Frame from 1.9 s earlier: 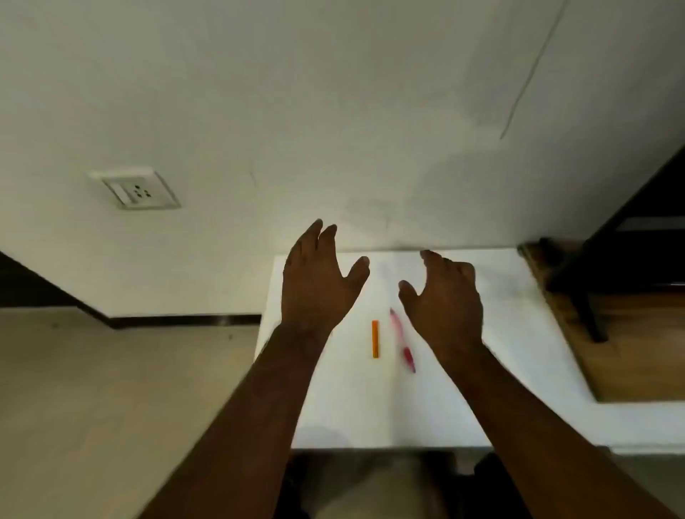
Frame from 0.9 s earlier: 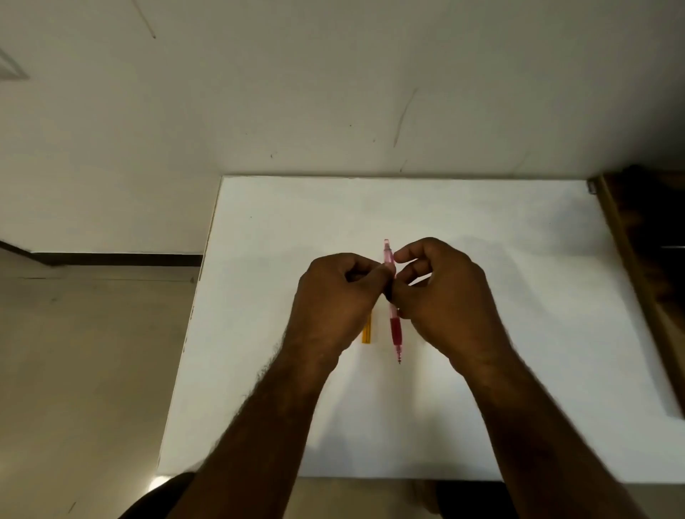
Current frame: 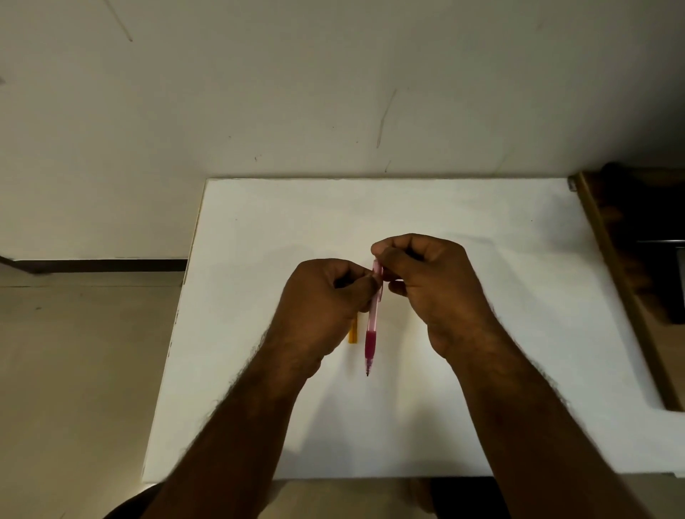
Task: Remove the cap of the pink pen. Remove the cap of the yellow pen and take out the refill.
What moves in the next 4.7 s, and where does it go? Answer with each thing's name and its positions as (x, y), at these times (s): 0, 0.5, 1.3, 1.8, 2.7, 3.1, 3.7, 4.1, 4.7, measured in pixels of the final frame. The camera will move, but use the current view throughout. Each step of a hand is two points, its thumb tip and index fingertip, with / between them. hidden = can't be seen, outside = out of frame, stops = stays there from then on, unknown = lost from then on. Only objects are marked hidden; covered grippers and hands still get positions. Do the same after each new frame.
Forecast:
pink mechanical pencil (pen): (372, 315) (376, 316) (367, 317) (370, 321) (353, 312) (375, 309) stops
yellow lead tube (yellow pen): (353, 324) (353, 324) (353, 324) (353, 324) (353, 324) (353, 324) (345, 299) (352, 286) (324, 284)
small translucent pink cap: (377, 255) (383, 251) (397, 283) hidden hidden hidden hidden hidden hidden
small orange cap: hidden hidden hidden hidden hidden hidden (352, 287) (365, 271) hidden
left hand: (372, 270)/(379, 286) (375, 273)/(381, 289) (367, 272)/(373, 289) (372, 277)/(375, 295) (354, 269)/(362, 285) (355, 267)/(353, 274) (353, 299)/(334, 303) (360, 290)/(344, 290) (341, 289)/(323, 287)
right hand: (381, 248)/(374, 248) (388, 239)/(379, 233) (404, 235)/(404, 245) (378, 255)/(373, 267) (390, 254)/(395, 270) (366, 305)/(381, 304) (370, 294)/(380, 279) (374, 262)/(376, 263) (347, 300)/(354, 290)

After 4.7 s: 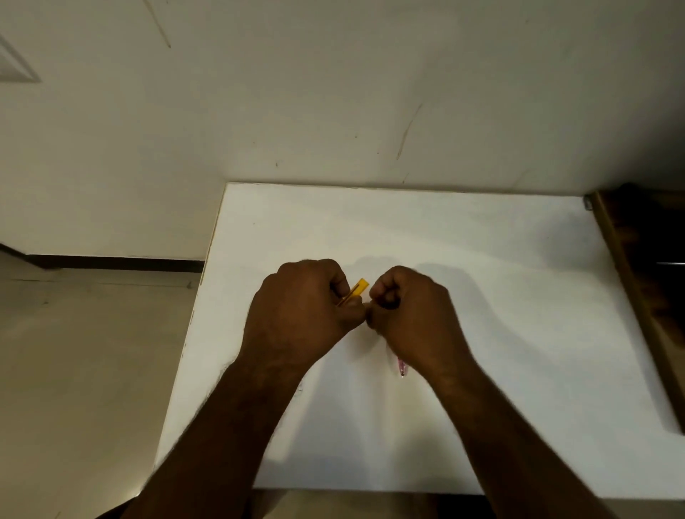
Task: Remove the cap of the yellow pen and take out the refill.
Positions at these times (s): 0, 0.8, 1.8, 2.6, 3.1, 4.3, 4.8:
yellow lead tube (yellow pen): (349, 296) (354, 285) (351, 273) (354, 273) (351, 271) (345, 277) (349, 303)
thin dark lead refill: hidden hidden hidden hidden hidden (391, 263) (405, 257)
left hand: (362, 301)/(343, 298) (368, 294)/(366, 281) (360, 278)/(361, 263) (367, 275)/(364, 262) (367, 272)/(364, 260) (357, 277)/(352, 266) (357, 301)/(354, 293)
right hand: (365, 312)/(373, 302) (383, 285)/(376, 277) (388, 266)/(376, 270) (395, 253)/(383, 259) (411, 236)/(390, 249) (414, 256)/(426, 244) (434, 248)/(453, 237)

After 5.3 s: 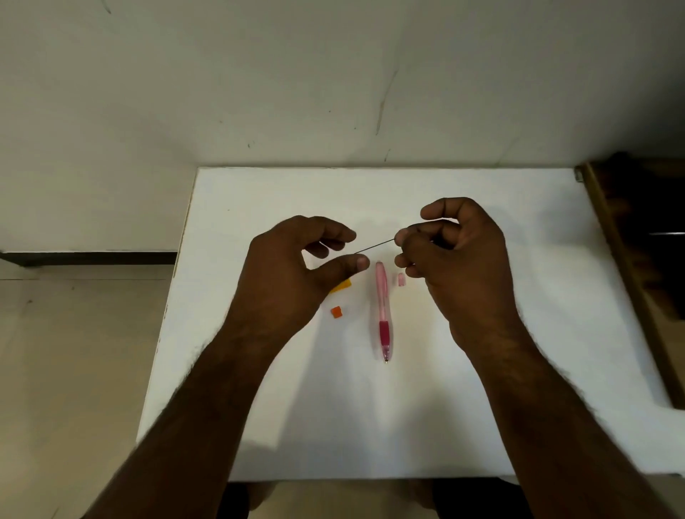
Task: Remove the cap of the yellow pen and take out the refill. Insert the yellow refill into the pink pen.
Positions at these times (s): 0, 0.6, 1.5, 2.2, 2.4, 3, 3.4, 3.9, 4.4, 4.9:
pink mechanical pencil (pen): (383, 310) (383, 310) (385, 286) (345, 249) (343, 244) (337, 241) stops
thin dark lead refill: (382, 243) (372, 245) (429, 217) (410, 213) (407, 213) (402, 217) (397, 220) (380, 225) (384, 226) hidden
left hand: (366, 258)/(352, 234) (364, 249)/(365, 255) (398, 282)/(375, 292) (356, 251)/(349, 239) (341, 247)/(344, 235) (322, 247)/(332, 232) (317, 248)/(331, 230) stops
right hand: (407, 233)/(424, 216) (386, 240)/(380, 243) (444, 214)/(438, 216) (424, 208)/(415, 215) (424, 209)/(414, 216) (418, 211)/(409, 219) (412, 213)/(403, 221) (390, 227)/(381, 229) (440, 236)/(415, 221) (433, 240)/(413, 221)

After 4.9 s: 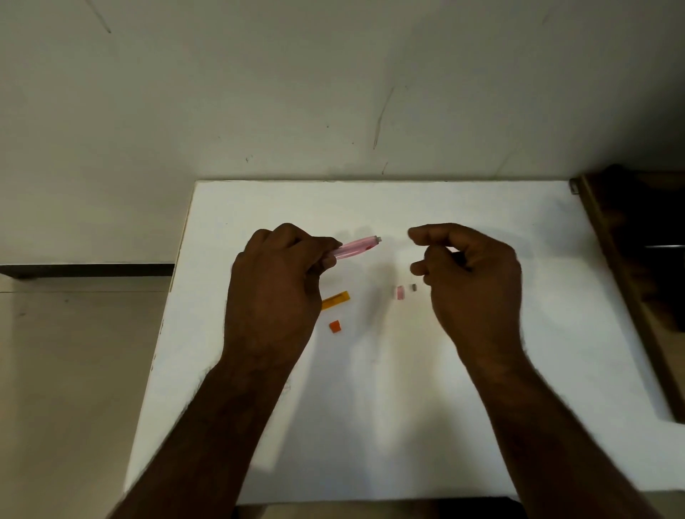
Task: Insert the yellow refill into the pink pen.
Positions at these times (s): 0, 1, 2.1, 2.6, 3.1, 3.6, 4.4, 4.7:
small translucent pink cap: (400, 292) (400, 292) hidden hidden hidden (393, 259) (393, 246) (388, 247)
tiny grey eraser plug: (413, 287) (407, 241) (389, 242) (386, 245) (388, 248) (385, 247) (385, 248) hidden
left hand: (319, 255)/(331, 240) (322, 257)/(334, 244) (327, 256)/(335, 247) (328, 257)/(338, 249) (328, 262)/(341, 256) stops
right hand: (437, 251)/(416, 232) (414, 243)/(405, 244) (397, 244)/(387, 241) (392, 250)/(384, 243) (392, 287)/(389, 278) (405, 256)/(400, 242) (404, 251)/(417, 243) (399, 252)/(411, 245)

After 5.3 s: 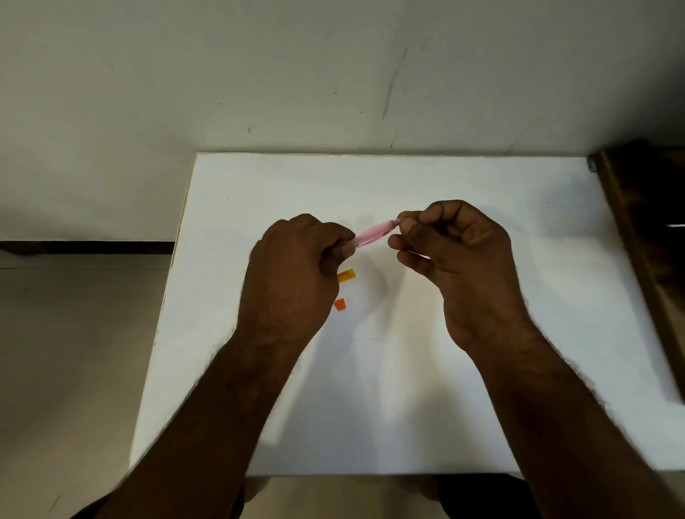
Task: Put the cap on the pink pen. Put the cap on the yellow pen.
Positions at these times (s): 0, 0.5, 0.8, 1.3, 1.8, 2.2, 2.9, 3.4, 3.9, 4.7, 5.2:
pink mechanical pencil (pen): (353, 243) (378, 263) (403, 288) (405, 296) (405, 296) (405, 296) (405, 296) (405, 296) (405, 296) (418, 258) (461, 241)
yellow lead tube (yellow pen): (340, 277) (340, 277) (340, 277) (340, 277) (340, 277) (333, 276) (355, 250) (355, 255) (332, 266) (334, 290) (334, 290)
small translucent pink cap: (397, 222) (386, 201) (393, 236) (390, 243) (390, 243) hidden hidden hidden hidden (424, 196) (523, 208)
small orange cap: (340, 304) (340, 304) (340, 304) (340, 304) hidden hidden (386, 234) (381, 243) (340, 251) (335, 260) (335, 260)
left hand: (339, 238)/(349, 236) (361, 260)/(371, 236) (328, 240)/(328, 229) (319, 249)/(316, 244) (327, 261)/(323, 251) (341, 277)/(333, 263) (367, 254)/(365, 239) (363, 257)/(363, 245) (338, 269)/(328, 270) (351, 255)/(321, 268) (335, 219)/(321, 229)
right hand: (406, 225)/(422, 220) (380, 242)/(390, 236) (395, 271)/(405, 261) (354, 278)/(367, 267) (347, 295)/(353, 296) (391, 250)/(386, 238) (397, 233)/(396, 218) (388, 241)/(385, 230) (399, 246)/(393, 223) (418, 230)/(399, 222) (518, 202)/(489, 231)

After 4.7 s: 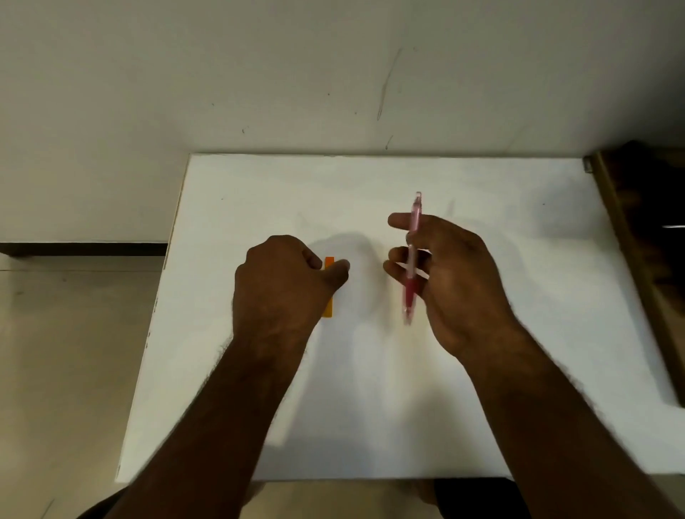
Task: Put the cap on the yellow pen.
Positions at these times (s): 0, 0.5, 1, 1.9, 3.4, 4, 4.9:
pink mechanical pencil (pen): (412, 260) (454, 243) (462, 242) (467, 246) (464, 242) (463, 242) (458, 245)
small translucent pink cap: (418, 197) (517, 209) (527, 212) (534, 222) (527, 210) (528, 213) (521, 213)
left hand: (345, 257)/(315, 270) (328, 221)/(315, 231) (339, 231)/(308, 202) (339, 235)/(305, 192) (347, 235)/(305, 188) stops
right hand: (412, 232)/(393, 224) (512, 203)/(483, 232) (523, 205)/(492, 232) (532, 214)/(500, 239) (523, 203)/(496, 229) (521, 207)/(493, 232) (515, 206)/(489, 233)

